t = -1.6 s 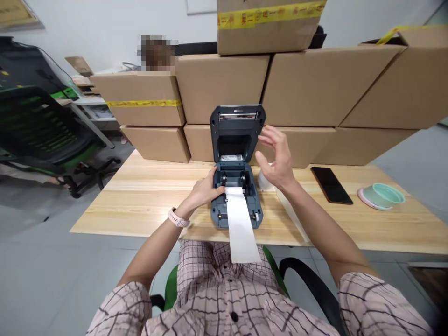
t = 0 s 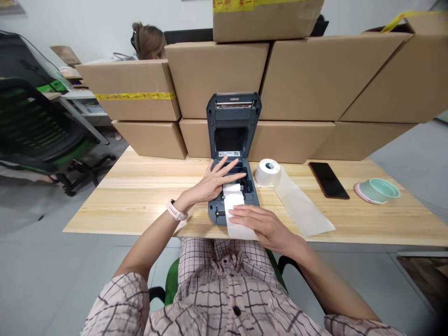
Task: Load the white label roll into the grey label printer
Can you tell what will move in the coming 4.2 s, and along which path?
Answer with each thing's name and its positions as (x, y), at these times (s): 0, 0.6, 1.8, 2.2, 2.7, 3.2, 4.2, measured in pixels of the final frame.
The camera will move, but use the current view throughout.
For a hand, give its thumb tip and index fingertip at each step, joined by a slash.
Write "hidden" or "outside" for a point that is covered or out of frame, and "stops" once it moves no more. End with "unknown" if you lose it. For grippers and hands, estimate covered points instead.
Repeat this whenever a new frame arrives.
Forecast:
grey label printer's hinged lid: (233, 124) (233, 124) (233, 124) (233, 124) (235, 130) (234, 186) (232, 189)
left hand: (214, 185)/(243, 173) (221, 185)/(240, 194) (215, 187)/(241, 195) (218, 198)/(241, 200) (230, 250)/(244, 242) (216, 199)/(205, 181) (239, 245)/(239, 253)
right hand: (251, 221)/(228, 222) (243, 222)/(222, 220) (250, 227)/(227, 225) (247, 250)/(231, 239) (279, 88)/(248, 98) (249, 201)/(262, 173) (246, 205)/(235, 196)

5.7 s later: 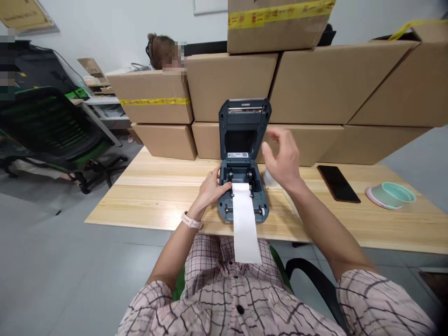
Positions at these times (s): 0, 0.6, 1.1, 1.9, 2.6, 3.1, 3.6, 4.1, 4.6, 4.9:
small narrow white label roll: (241, 188) (239, 185) (349, 179) (316, 179) (297, 180) stops
large wide white label roll: (270, 178) (270, 178) (270, 178) (270, 178) (248, 173) (242, 187) (241, 180) stops
right hand: (258, 147)/(258, 137) (241, 187)/(237, 185) (351, 184)/(334, 160) (291, 178)/(281, 156) (255, 183)/(249, 160) (245, 199)/(232, 178) (243, 193)/(231, 172) (236, 191)/(227, 175) (253, 243)/(236, 203) (247, 227)/(234, 206)

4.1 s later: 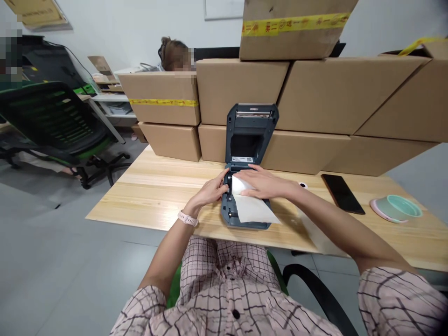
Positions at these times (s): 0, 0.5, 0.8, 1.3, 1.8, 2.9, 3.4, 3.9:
grey label printer's hinged lid: (250, 133) (250, 133) (250, 133) (250, 133) (250, 133) (248, 189) stops
left hand: (227, 187)/(229, 168) (226, 187)/(229, 168) (227, 187)/(230, 168) (229, 186)/(227, 169) (240, 212)/(242, 200) (238, 200)/(219, 179) (241, 237)/(234, 242) (251, 243)/(251, 242)
right hand: (240, 195)/(232, 179) (256, 249)/(240, 208) (250, 233)/(238, 211) (249, 234)/(237, 213) (299, 145)/(293, 121) (262, 209)/(277, 183) (266, 209)/(252, 196) (259, 205)/(246, 200)

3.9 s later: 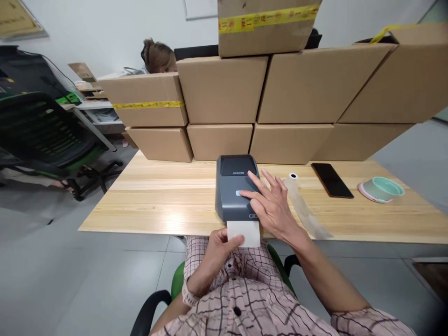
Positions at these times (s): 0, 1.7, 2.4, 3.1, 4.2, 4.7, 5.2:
grey label printer's hinged lid: (239, 187) (241, 166) (237, 128) stops
small narrow white label roll: (293, 178) (293, 178) (293, 178) (293, 178) (288, 180) (237, 183) (234, 186)
large wide white label roll: (236, 179) (236, 179) (236, 179) (264, 164) (267, 169) stops
left hand: (246, 236)/(247, 236) (213, 190)/(214, 171) (222, 185)/(218, 172) (220, 186)/(224, 173) stops
right hand: (251, 199)/(238, 195) (273, 192)/(272, 166) (239, 152)/(238, 137) (265, 174)/(244, 142) (286, 188)/(277, 178) (232, 187)/(225, 177) (231, 194)/(224, 187)

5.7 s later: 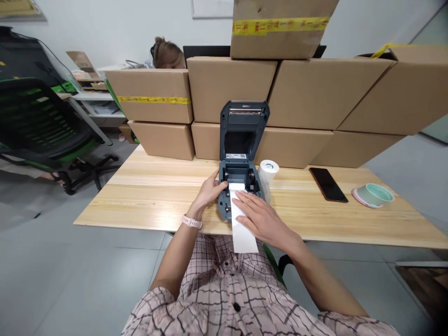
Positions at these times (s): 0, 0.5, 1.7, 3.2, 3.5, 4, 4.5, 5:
grey label printer's hinged lid: (243, 129) (243, 129) (243, 130) (244, 186) (244, 186) (248, 167) (242, 129) (243, 128)
right hand: (237, 218)/(229, 201) (238, 220)/(230, 204) (289, 95)/(260, 101) (253, 207)/(243, 192) (246, 205)/(241, 194) (274, 195)/(271, 157) (264, 103)/(265, 87) (243, 187)/(238, 186)

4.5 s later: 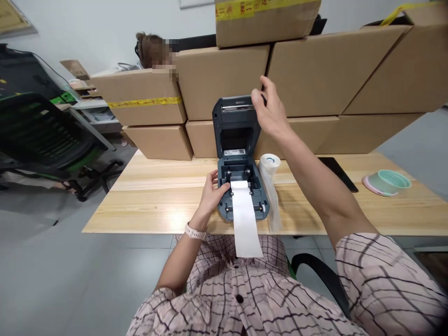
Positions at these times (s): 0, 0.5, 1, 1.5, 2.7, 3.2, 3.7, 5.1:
grey label printer's hinged lid: (237, 124) (238, 124) (238, 124) (238, 124) (238, 124) (238, 124) (238, 124) (242, 181)
small narrow white label roll: (239, 185) (239, 183) (306, 190) (296, 194) stops
large wide white label roll: (270, 165) (270, 165) (270, 165) (270, 165) (239, 177) (238, 179) (238, 177) hidden
left hand: (229, 183)/(220, 171) (229, 184)/(219, 166) (226, 183)/(215, 163) (226, 183)/(218, 164) unknown
right hand: (256, 94)/(256, 76) (243, 185)/(237, 184) (303, 197)/(290, 181) (299, 198)/(292, 183) (242, 190)/(236, 176) (238, 191)/(228, 179) (242, 229)/(227, 204) (259, 180)/(244, 170)

